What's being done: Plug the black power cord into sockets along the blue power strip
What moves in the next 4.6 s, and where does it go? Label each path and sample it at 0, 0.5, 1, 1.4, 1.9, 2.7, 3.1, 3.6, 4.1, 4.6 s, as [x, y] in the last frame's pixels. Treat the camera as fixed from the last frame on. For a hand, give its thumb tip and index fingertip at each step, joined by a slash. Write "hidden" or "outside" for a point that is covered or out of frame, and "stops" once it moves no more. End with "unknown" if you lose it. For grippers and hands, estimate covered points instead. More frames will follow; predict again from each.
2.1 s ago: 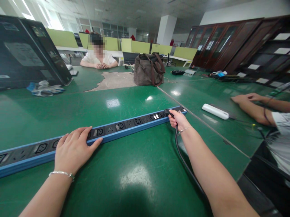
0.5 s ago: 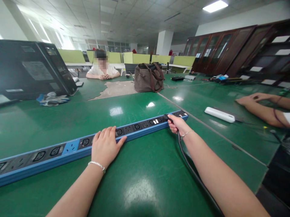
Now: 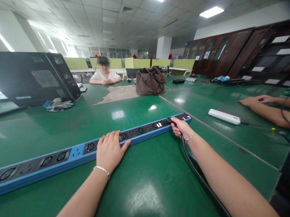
black power cord with plug: [188, 157] [186, 159] [194, 159] [169, 162] [169, 164] [167, 167] [167, 166] [167, 166] [175, 164] [169, 166]
left hand: [129, 140]/[119, 131] [129, 140]/[119, 131] [129, 141]/[119, 131] [129, 140]/[120, 131] [129, 140]/[120, 131] [129, 140]/[119, 131] [129, 140]/[119, 131] [129, 140]/[119, 131] [129, 140]/[119, 131] [111, 150]/[105, 134]
right hand: [172, 119]/[173, 125] [171, 119]/[173, 124] [190, 106]/[190, 117] [155, 121]/[155, 129] [152, 123]/[152, 131] [150, 125]/[151, 132] [150, 125]/[151, 132] [151, 123]/[152, 131] [162, 116]/[162, 125] [156, 120]/[157, 129]

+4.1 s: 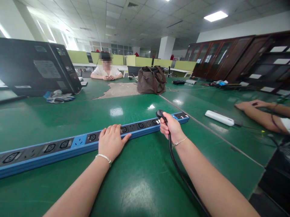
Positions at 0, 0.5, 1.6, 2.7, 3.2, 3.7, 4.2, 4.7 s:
black power cord with plug: [172, 157] [167, 158] [121, 172] [117, 173] stops
left hand: [129, 134]/[120, 125] [111, 142]/[106, 127] [106, 145]/[101, 133] [106, 145]/[100, 134] [105, 136]/[99, 127] [117, 131]/[121, 141] [117, 131]/[120, 142] [117, 131]/[122, 139]
right hand: [162, 113]/[162, 121] [157, 116]/[157, 124] [114, 128]/[110, 138] [113, 129]/[108, 139] [124, 129]/[124, 143] [132, 135]/[129, 126] stops

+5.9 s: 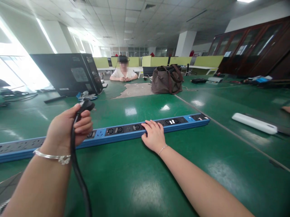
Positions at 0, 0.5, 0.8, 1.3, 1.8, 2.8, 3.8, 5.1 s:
black power cord with plug: [74, 160] [76, 173] [78, 174] [83, 176] [88, 173] [89, 171] stops
left hand: [85, 106]/[84, 117] [96, 128]/[95, 134] [95, 130]/[94, 136] [99, 131]/[97, 140] stops

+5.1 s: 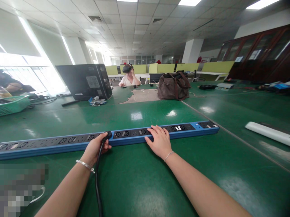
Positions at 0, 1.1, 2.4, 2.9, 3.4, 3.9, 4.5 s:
black power cord with plug: [97, 170] [88, 167] [52, 186] [53, 188] [54, 189] [55, 190] [58, 191]
left hand: [108, 133]/[108, 142] [98, 123]/[96, 133] [76, 133]/[72, 141] [76, 134]/[74, 142] unknown

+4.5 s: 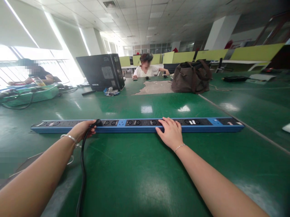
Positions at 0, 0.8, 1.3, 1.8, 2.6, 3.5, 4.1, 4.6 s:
black power cord with plug: [82, 162] [83, 159] [83, 156] [95, 158] [107, 160] [105, 157] [108, 159] [110, 158]
left hand: [96, 121]/[95, 127] [97, 122]/[98, 128] [96, 122]/[96, 125] [109, 110]/[108, 117] [121, 119]/[120, 125] [120, 118]/[119, 125] [122, 120]/[121, 128] [122, 121]/[120, 129]

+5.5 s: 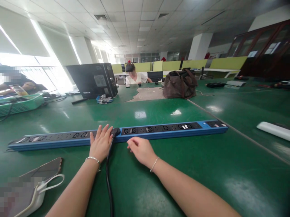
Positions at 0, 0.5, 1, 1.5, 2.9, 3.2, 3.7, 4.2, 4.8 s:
black power cord with plug: [107, 168] [106, 166] [109, 164] [107, 166] [104, 164] [142, 168] [142, 170] [143, 169] [143, 168]
right hand: [130, 139]/[127, 142] [114, 134]/[108, 138] [114, 134]/[109, 140] [114, 135]/[110, 140] [107, 128]/[106, 138] [143, 128]/[139, 135] [141, 130]/[138, 136] [143, 129]/[141, 134] [142, 130]/[140, 137]

